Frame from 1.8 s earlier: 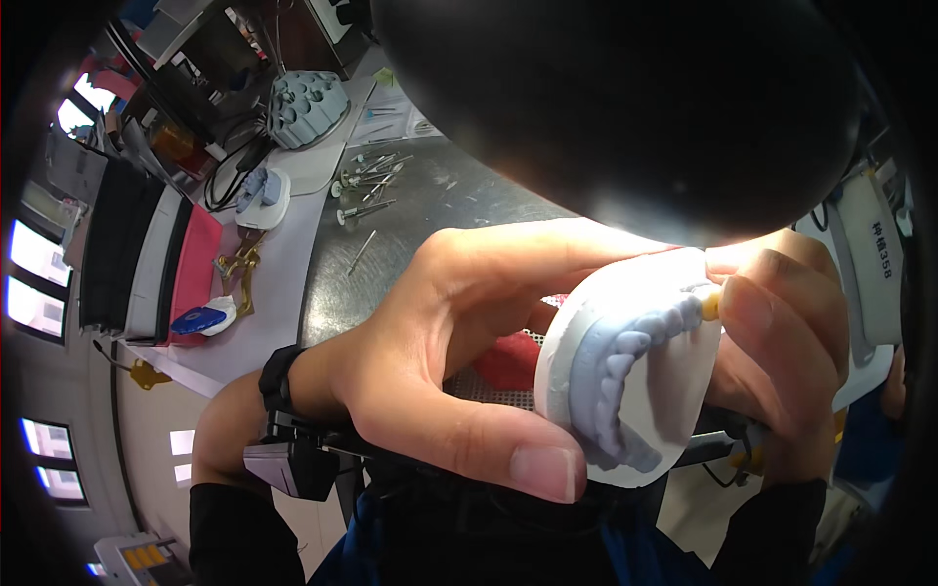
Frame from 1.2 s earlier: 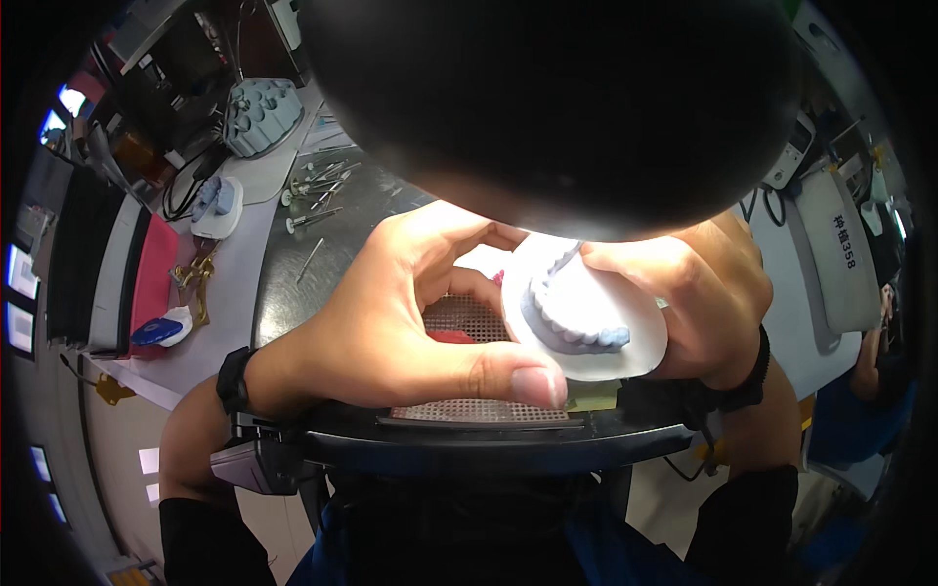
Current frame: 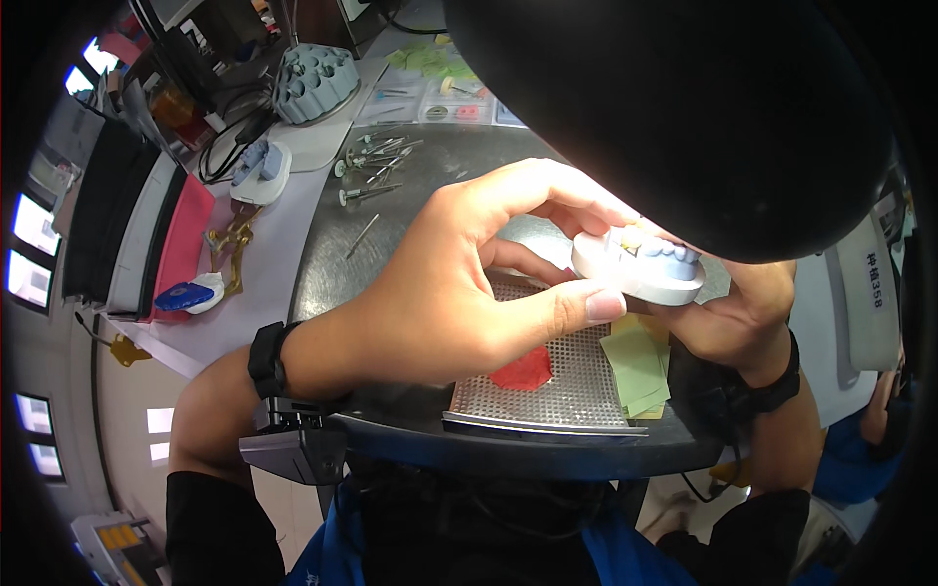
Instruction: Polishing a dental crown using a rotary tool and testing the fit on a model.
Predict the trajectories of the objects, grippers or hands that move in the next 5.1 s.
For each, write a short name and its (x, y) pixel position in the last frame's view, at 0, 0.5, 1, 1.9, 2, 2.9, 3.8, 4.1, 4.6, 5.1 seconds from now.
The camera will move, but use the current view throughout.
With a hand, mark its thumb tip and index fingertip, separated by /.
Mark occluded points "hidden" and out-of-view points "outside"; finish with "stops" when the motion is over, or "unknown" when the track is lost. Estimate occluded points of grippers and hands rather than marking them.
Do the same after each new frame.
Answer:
blue dental model on white base: (640, 265) (613, 251) (584, 207) (574, 223) stops
small ivory dental crown: (632, 240) (601, 238) (567, 213) hidden hidden hidden hidden hidden hidden hidden
gray-green polishing wheel bit: (343, 198) (343, 198) (343, 198) (343, 198) (344, 195) (357, 171) hidden hidden hidden hidden
left hand: (604, 312)/(618, 224) (573, 282)/(602, 225) (556, 248)/(555, 204) (544, 228)/(550, 216) (520, 171)/(527, 162) (361, 173)/(327, 178) (519, 234)/(502, 211) (501, 234)/(488, 205) (479, 239)/(494, 199) (525, 242)/(522, 222)
right hand: (654, 277)/(657, 221) (643, 272)/(653, 224) (693, 143)/(700, 127) (688, 255)/(672, 217) (710, 258)/(701, 208) (695, 251)/(704, 221) (672, 274)/(690, 253) (663, 267)/(685, 249) (637, 259)/(651, 208) (673, 193)/(675, 192)

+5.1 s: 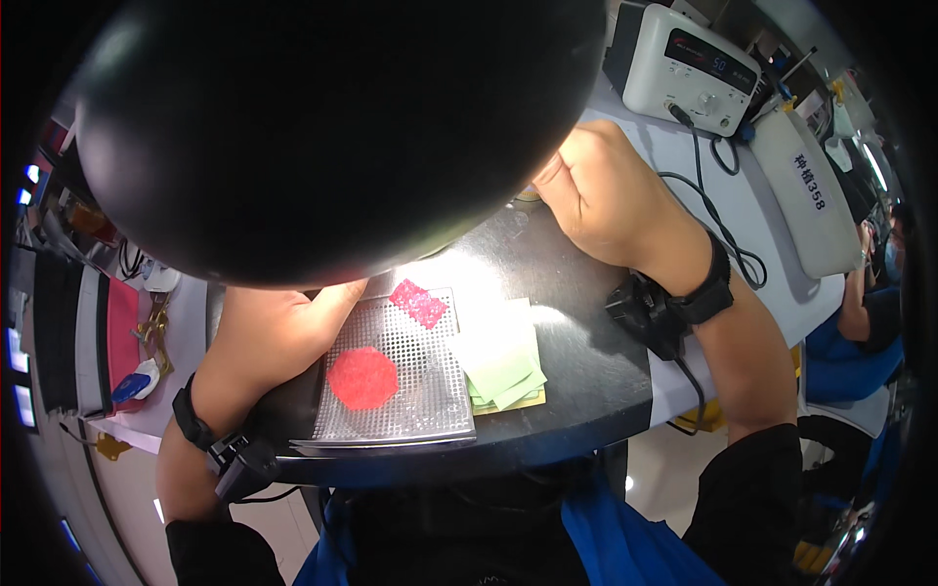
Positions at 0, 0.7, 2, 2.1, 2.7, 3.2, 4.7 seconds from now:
rotary handpiece: hidden hidden (537, 28) (539, 19) (518, 49) (546, 162) hidden
left hand: (368, 262)/(364, 242) (431, 287)/(421, 254) (558, 380)/(619, 313) (564, 382)/(625, 313) (577, 401)/(637, 320) (362, 244)/(363, 215) (374, 276)/(385, 264)
right hand: (497, 163)/(514, 157) (501, 92)/(503, 126) (524, 40)/(513, 59) (502, 52)/(521, 51) (491, 71)/(530, 66) (499, 164)/(506, 116) (506, 255)/(463, 235)

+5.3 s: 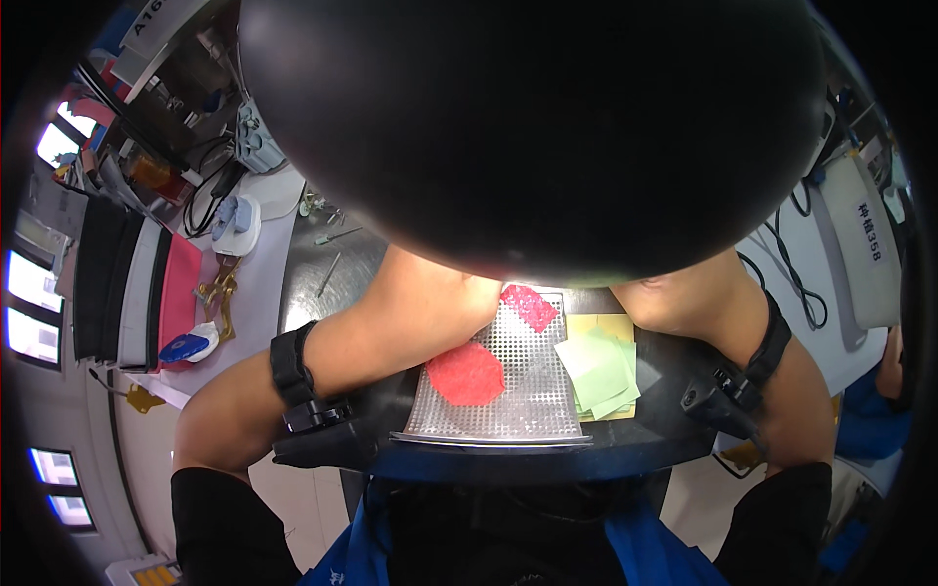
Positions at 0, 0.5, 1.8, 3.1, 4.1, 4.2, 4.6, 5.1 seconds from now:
rotary handpiece: hidden (617, 261) (592, 240) (678, 272) (673, 247) (672, 247) (647, 251) (696, 310)
gray-green polishing wheel bit: hidden hidden (504, 229) (627, 287) (599, 268) (596, 267) (585, 260) (679, 349)
left hand: (492, 254)/(509, 251) (515, 239)/(522, 232) (495, 230)/(496, 213) (527, 288)/(571, 283) (517, 265)/(523, 241) (527, 271)/(531, 243) (534, 276)/(533, 243) (555, 399)/(548, 333)
right hand: (619, 258)/(595, 242) (609, 251)/(600, 244) (595, 251)/(580, 242) (641, 256)/(637, 223) (625, 241)/(622, 207) (625, 239)/(621, 201) (613, 248)/(619, 215) (613, 330)/(671, 288)

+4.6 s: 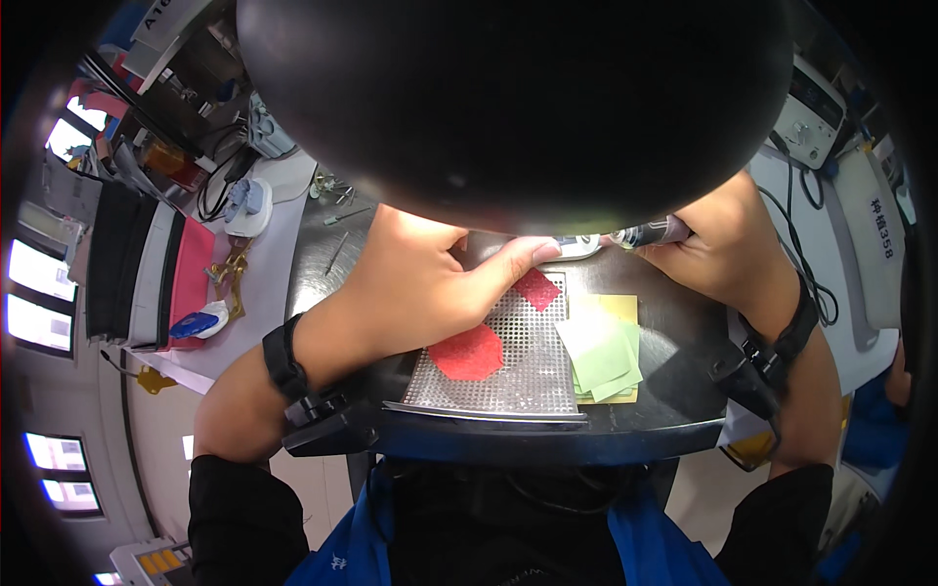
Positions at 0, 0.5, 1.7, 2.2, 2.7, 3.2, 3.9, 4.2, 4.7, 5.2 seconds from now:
rotary handpiece: (657, 233) (705, 290) (679, 286) (677, 296) (659, 307) (654, 303) (651, 312) (657, 304) (659, 297) (667, 305)
gray-green polishing wheel bit: (594, 240) (687, 331) (650, 312) (646, 332) (614, 344) (608, 338) (603, 350) (610, 339) (621, 330) (635, 337)
left hand: (541, 255)/(540, 222) (556, 376)/(552, 310) (552, 350)/(575, 308) (553, 349)/(579, 327) (556, 347)/(577, 322) (559, 346)/(578, 321) (555, 347)/(575, 323) (557, 350)/(576, 326) (555, 339)/(573, 319) (560, 349)/(569, 329)
right hand: (623, 230)/(628, 196) (619, 309)/(679, 268) (587, 331)/(643, 273) (611, 320)/(628, 268) (588, 341)/(605, 272) (579, 348)/(631, 294) (577, 343)/(657, 308) (572, 335)/(653, 299) (585, 339)/(607, 282) (588, 360)/(673, 306)

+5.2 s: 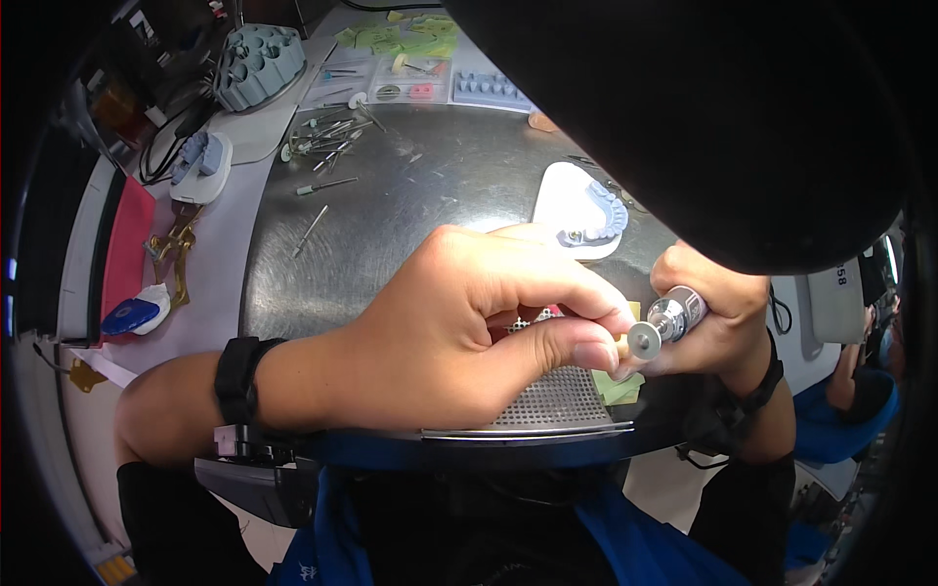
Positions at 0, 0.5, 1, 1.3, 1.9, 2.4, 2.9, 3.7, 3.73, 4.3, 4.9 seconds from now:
small ivory dental crown: (623, 347) (615, 351) (611, 351) (617, 346) (616, 345) (620, 343) (614, 347) (603, 352) (606, 351) (614, 340) (616, 323)
rotary handpiece: (676, 314) (669, 319) (668, 322) (677, 315) (676, 319) (680, 313) (676, 319) (661, 325) (664, 321) (680, 305) (688, 304)
gray-green polishing wheel bit: (643, 341) (631, 353) (625, 355) (638, 347) (636, 353) (640, 345) (634, 351) (612, 358) (617, 354) (636, 331) (656, 327)
left hand: (597, 355)/(606, 335) (592, 353)/(599, 334) (590, 356)/(598, 338) (595, 355)/(608, 344) (595, 353)/(608, 344) (604, 354)/(616, 339) (600, 357)/(612, 340) (593, 360)/(605, 338) (592, 358)/(604, 336) (595, 346)/(615, 324) (605, 323)/(617, 325)
right hand: (598, 363)/(678, 314) (605, 356)/(622, 289) (597, 354)/(653, 321) (596, 350)/(627, 294) (612, 342)/(676, 312) (611, 339)/(669, 316) (599, 338)/(672, 307) (597, 353)/(665, 321) (595, 349)/(662, 318) (599, 338)/(636, 278) (607, 331)/(670, 309)

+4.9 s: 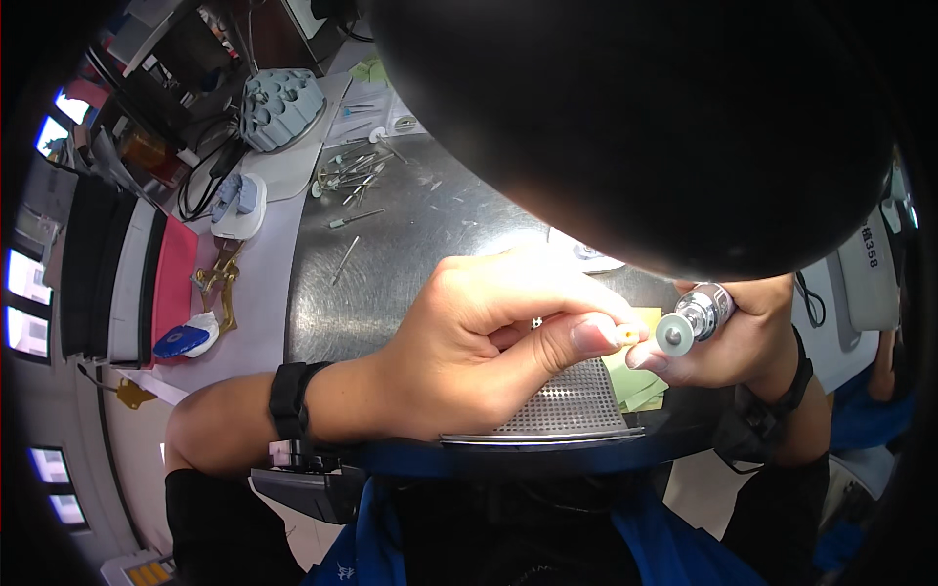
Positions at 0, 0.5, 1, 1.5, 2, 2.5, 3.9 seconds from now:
small ivory dental crown: (627, 335) (628, 337) (626, 352) (621, 357) stops
rotary handpiece: (705, 311) (705, 312) (698, 316) (684, 333) (685, 332) stops
gray-green polishing wheel bit: (674, 335) (674, 338) (653, 352) (635, 374) (636, 372) (640, 363) (642, 365)
left hand: (615, 336)/(630, 337) (603, 343)/(626, 317) (604, 357)/(626, 335) (604, 364)/(624, 345) (607, 369)/(622, 354) (605, 366)/(626, 350) (604, 365)/(618, 348)
right hand: (626, 342)/(688, 317) (632, 336)/(678, 311) (617, 348)/(652, 273) (618, 368)/(693, 316) (614, 368)/(698, 323) stops

